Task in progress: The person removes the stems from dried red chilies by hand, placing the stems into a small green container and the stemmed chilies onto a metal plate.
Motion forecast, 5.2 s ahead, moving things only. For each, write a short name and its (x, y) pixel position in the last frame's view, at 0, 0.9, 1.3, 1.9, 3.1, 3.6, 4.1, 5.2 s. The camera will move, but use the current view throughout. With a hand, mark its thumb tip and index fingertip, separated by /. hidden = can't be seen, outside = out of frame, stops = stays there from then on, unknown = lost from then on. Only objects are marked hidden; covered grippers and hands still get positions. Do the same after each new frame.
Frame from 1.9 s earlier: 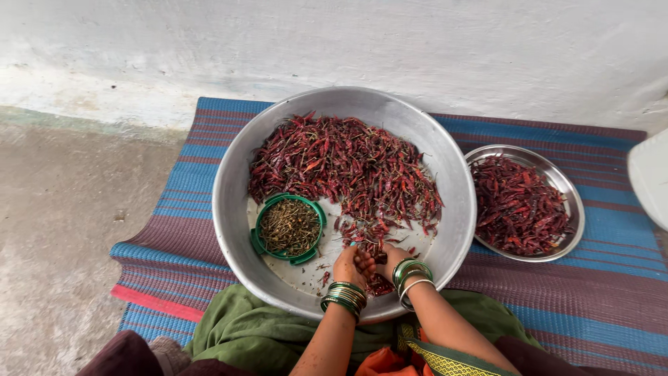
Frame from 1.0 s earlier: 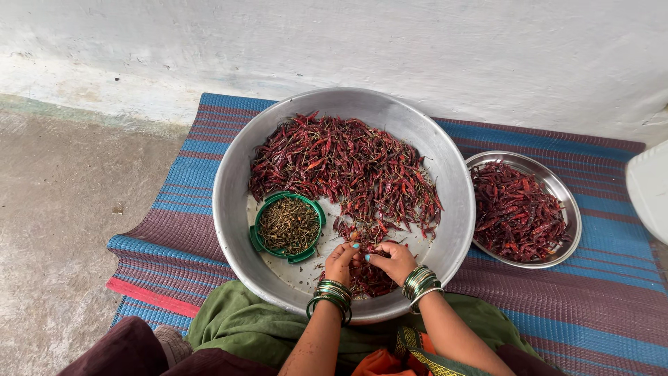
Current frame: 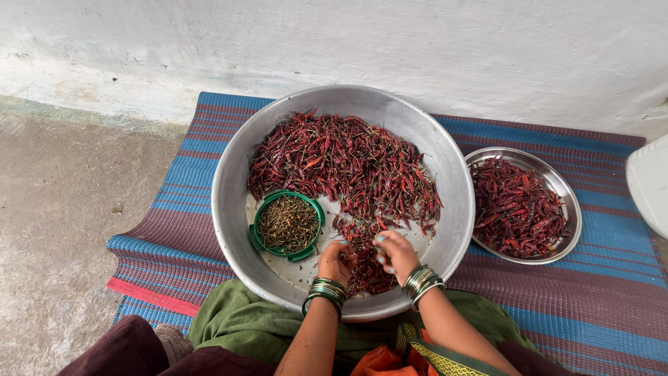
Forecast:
handful of dried red chilies: (384, 257) (380, 251) (380, 259) (381, 259) (400, 248) hidden hidden (396, 256)
bunch of chili stems: hidden hidden hidden hidden (343, 259) hidden hidden (357, 262)
left hand: (344, 243)/(344, 246) (347, 254)/(349, 251) (370, 259)/(369, 263) (367, 259)/(363, 258) (338, 251)/(337, 251) (349, 250)/(352, 252) (358, 251)/(358, 254) (355, 246)/(353, 253)
right hand: (380, 240)/(376, 242) (371, 251)/(372, 247) (370, 247)/(370, 245) (371, 249)/(373, 254) (403, 230)/(400, 234) (374, 263)/(377, 259) (368, 256)/(367, 250) (387, 238)/(384, 239)

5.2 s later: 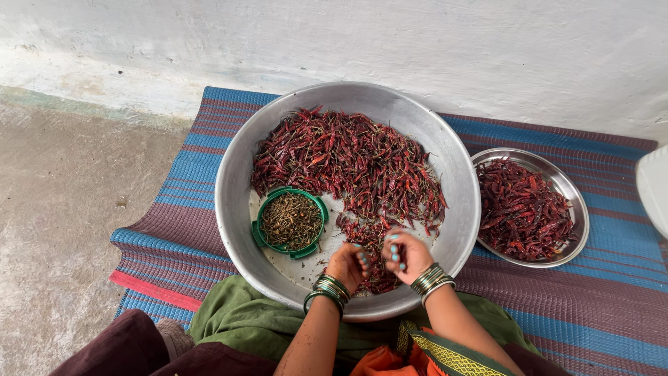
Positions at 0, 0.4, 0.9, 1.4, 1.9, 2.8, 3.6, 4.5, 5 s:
bunch of chili stems: (360, 261) (355, 263) hidden hidden hidden (346, 257) hidden hidden hidden
left hand: (358, 245)/(357, 253) (353, 249)/(361, 251) (362, 250)/(360, 250) (365, 249)/(365, 251) (362, 248)/(363, 249) (339, 246)/(343, 248) (373, 255)/(375, 257) (367, 253)/(364, 254) (383, 265)/(379, 274)
right hand: (391, 238)/(388, 239) (388, 237)/(391, 238) (371, 254)/(369, 248) (370, 252)/(369, 244) (371, 253)/(369, 247) (397, 235)/(398, 235) (383, 245)/(386, 246) (373, 258)/(374, 254) (392, 269)/(389, 268)

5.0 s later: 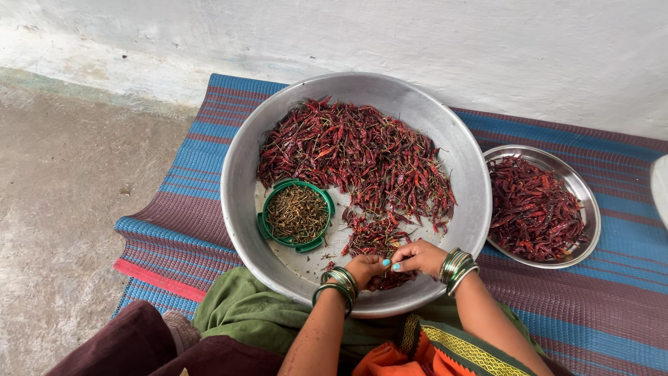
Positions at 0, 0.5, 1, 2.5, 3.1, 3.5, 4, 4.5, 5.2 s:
handful of dried red chilies: hidden hidden hidden (396, 255) (394, 250) (396, 253) (483, 217) (553, 194) (559, 184)
bunch of chili stems: hidden hidden hidden (351, 251) (356, 254) (360, 256) (364, 258) (359, 253) (342, 231)
left hand: (388, 262)/(384, 271) (354, 240)/(360, 245) (377, 250)/(376, 249) (351, 234)/(351, 237) (376, 251)/(376, 252) (379, 254)/(381, 251) (369, 245)/(375, 239) (362, 241)/(366, 236) (345, 223)/(342, 211)
right hand: (398, 266)/(395, 265) (387, 255)/(387, 251) (383, 254)/(382, 251) (386, 245)/(385, 246) (384, 246)/(382, 243) (387, 244)/(385, 247) (491, 198)/(490, 198) (541, 199)/(552, 192) (546, 195)/(550, 181)

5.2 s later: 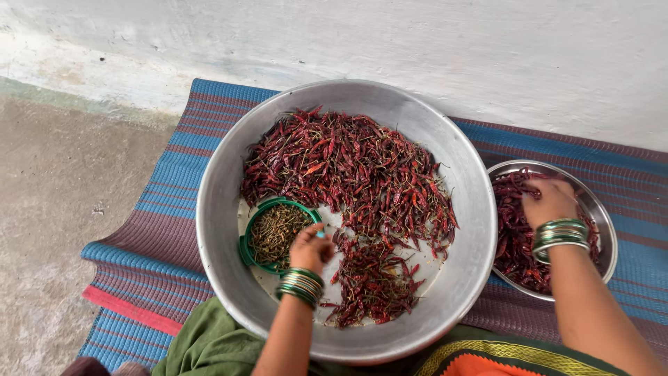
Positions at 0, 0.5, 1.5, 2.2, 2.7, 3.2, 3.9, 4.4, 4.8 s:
bunch of chili stems: (322, 247) (292, 219) hidden hidden hidden hidden hidden hidden hidden
left hand: (324, 238)/(321, 225) (296, 203)/(280, 198) (346, 271)/(343, 258) (342, 267)/(332, 242) (365, 264)/(359, 264) (358, 278)/(357, 268) (357, 271)/(358, 272) (342, 262)/(343, 252) (283, 241)/(272, 231)
right hand: (521, 204)/(525, 189) (372, 291)/(372, 247) (375, 276)/(372, 267) (379, 267)/(377, 259) (372, 271)/(371, 262) (369, 283)/(354, 263) (366, 276)/(358, 269) (380, 260)/(373, 256) (360, 285)/(378, 284)

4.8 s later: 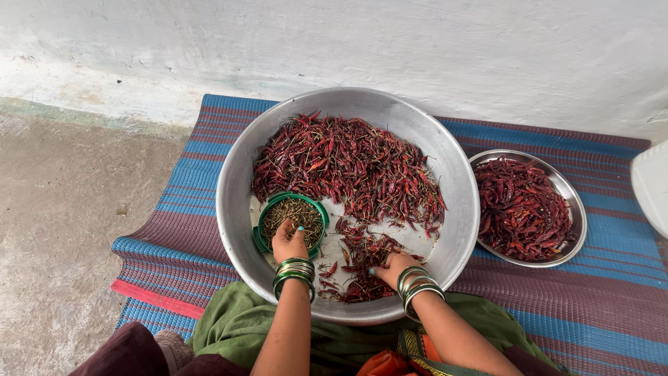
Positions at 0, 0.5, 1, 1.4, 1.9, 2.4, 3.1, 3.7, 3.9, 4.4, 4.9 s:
bunch of chili stems: hidden hidden hidden hidden (350, 263) hidden hidden (368, 263) (368, 262) (342, 259) hidden
handful of dried red chilies: hidden hidden hidden hidden hidden hidden (382, 261) (388, 264) (390, 264) (395, 258) hidden
left hand: (300, 230)/(290, 221) (366, 254)/(362, 251) (370, 257)/(366, 256) (370, 256)/(367, 257) (350, 247)/(349, 251) (351, 256)/(355, 256) (371, 265)/(368, 261) (373, 257)/(376, 260) (370, 255)/(374, 260) (339, 244)/(342, 251) (354, 252)/(348, 252)
right hand: (374, 271)/(390, 270) (375, 267)/(377, 260) (377, 264)/(379, 260) (381, 262)/(380, 258) (378, 251)/(380, 255) (376, 272)/(373, 268) (375, 261)/(372, 257) (382, 252)/(383, 257) (383, 251)/(381, 257) (386, 243)/(384, 250) (375, 261)/(384, 257)

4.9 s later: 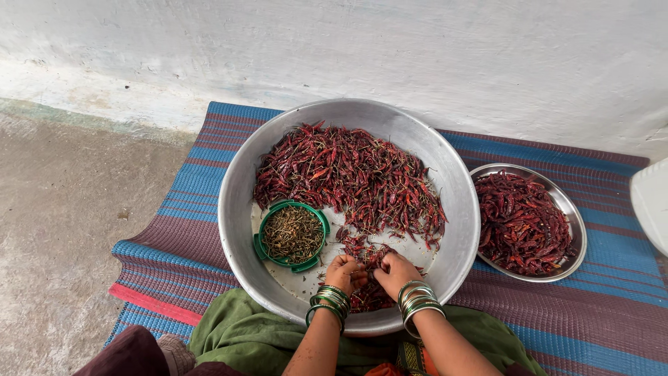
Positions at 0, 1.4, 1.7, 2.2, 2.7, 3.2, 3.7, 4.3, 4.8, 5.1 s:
bunch of chili stems: hidden (310, 248) (285, 228) hidden hidden hidden hidden hidden hidden hidden
handful of dried red chilies: hidden hidden hidden hidden (382, 273) (385, 272) (387, 271) (379, 269) (383, 270) (396, 270)
left hand: (356, 261)/(351, 261) (301, 235)/(302, 239) (282, 218)/(281, 211) (365, 265)/(362, 262) (359, 261)/(358, 270) (343, 250)/(349, 245) (359, 255)/(360, 258) (363, 265)/(362, 264) (362, 260)/(363, 260) (353, 252)/(354, 254)
right hand: (378, 271)/(386, 267) (397, 253)/(392, 251) (381, 280)/(380, 269) (373, 269)/(370, 260) (371, 271)/(367, 269) (375, 285)/(367, 274) (383, 264)/(383, 267) (370, 273)/(368, 271) (374, 266)/(369, 265) (385, 252)/(382, 253)

